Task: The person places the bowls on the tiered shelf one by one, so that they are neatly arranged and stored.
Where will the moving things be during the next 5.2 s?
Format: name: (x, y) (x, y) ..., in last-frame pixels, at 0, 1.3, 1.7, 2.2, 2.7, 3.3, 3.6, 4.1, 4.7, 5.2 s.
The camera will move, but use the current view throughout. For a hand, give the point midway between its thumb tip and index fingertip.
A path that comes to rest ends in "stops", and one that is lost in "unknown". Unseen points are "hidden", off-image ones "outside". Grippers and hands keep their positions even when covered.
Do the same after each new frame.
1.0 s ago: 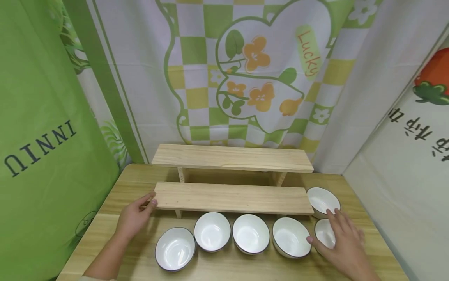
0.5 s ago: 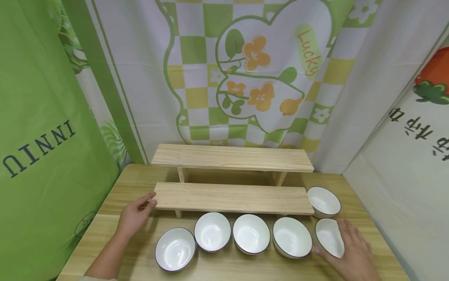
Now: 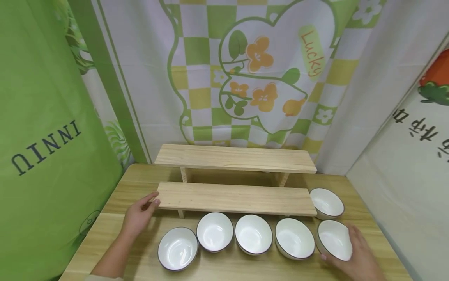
white bowl with dark rim: (335, 241) (339, 239) (341, 234) (338, 224) (329, 215) (319, 203) (314, 198) (305, 192) (289, 183) (279, 179)
right hand: (338, 236) (344, 239) (345, 232) (341, 222) (332, 212) (322, 201) (317, 196) (308, 189) (293, 180) (282, 177)

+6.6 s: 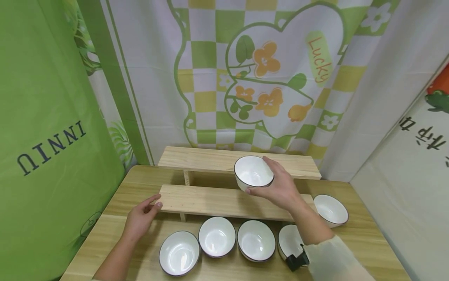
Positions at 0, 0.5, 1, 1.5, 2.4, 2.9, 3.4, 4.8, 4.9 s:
white bowl with dark rim: (254, 173) (244, 168) (233, 163) (224, 159) (210, 154) (205, 152) stops
right hand: (257, 172) (248, 167) (235, 162) (227, 159) (215, 153) (209, 152) (217, 152) (237, 161) (239, 162)

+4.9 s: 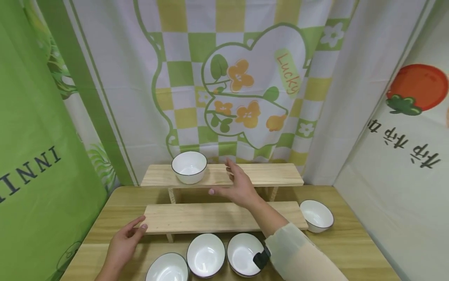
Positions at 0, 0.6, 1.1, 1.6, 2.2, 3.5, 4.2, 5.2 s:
right hand: (222, 173) (237, 177) (246, 180) (255, 181) (268, 185) (291, 193) (300, 200) (318, 210)

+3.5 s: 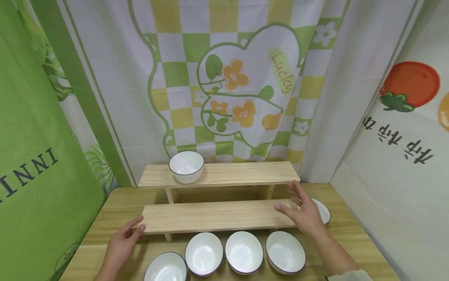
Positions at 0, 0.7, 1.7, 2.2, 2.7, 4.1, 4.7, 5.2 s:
right hand: (288, 191) (297, 198) (315, 207) (318, 211) (320, 212) (322, 212) (326, 208) (329, 204)

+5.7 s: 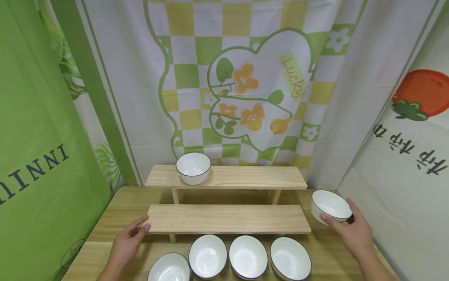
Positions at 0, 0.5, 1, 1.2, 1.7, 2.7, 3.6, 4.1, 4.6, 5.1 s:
white bowl with dark rim: (330, 208) (329, 203) (320, 198) (315, 196) (302, 190) (276, 181) (256, 175) (246, 172) (238, 170) (235, 169)
right hand: (339, 206) (336, 201) (328, 196) (323, 193) (310, 187) (284, 179) (262, 173) (253, 170) (246, 169) (243, 168)

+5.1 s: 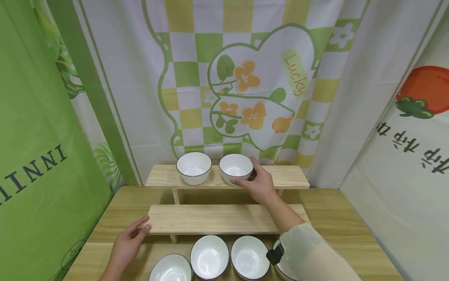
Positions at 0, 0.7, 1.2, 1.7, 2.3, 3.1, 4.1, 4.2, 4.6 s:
right hand: (245, 168) (246, 168) (252, 170) (259, 176) (269, 186) (279, 204) (289, 225) (291, 227) (297, 234)

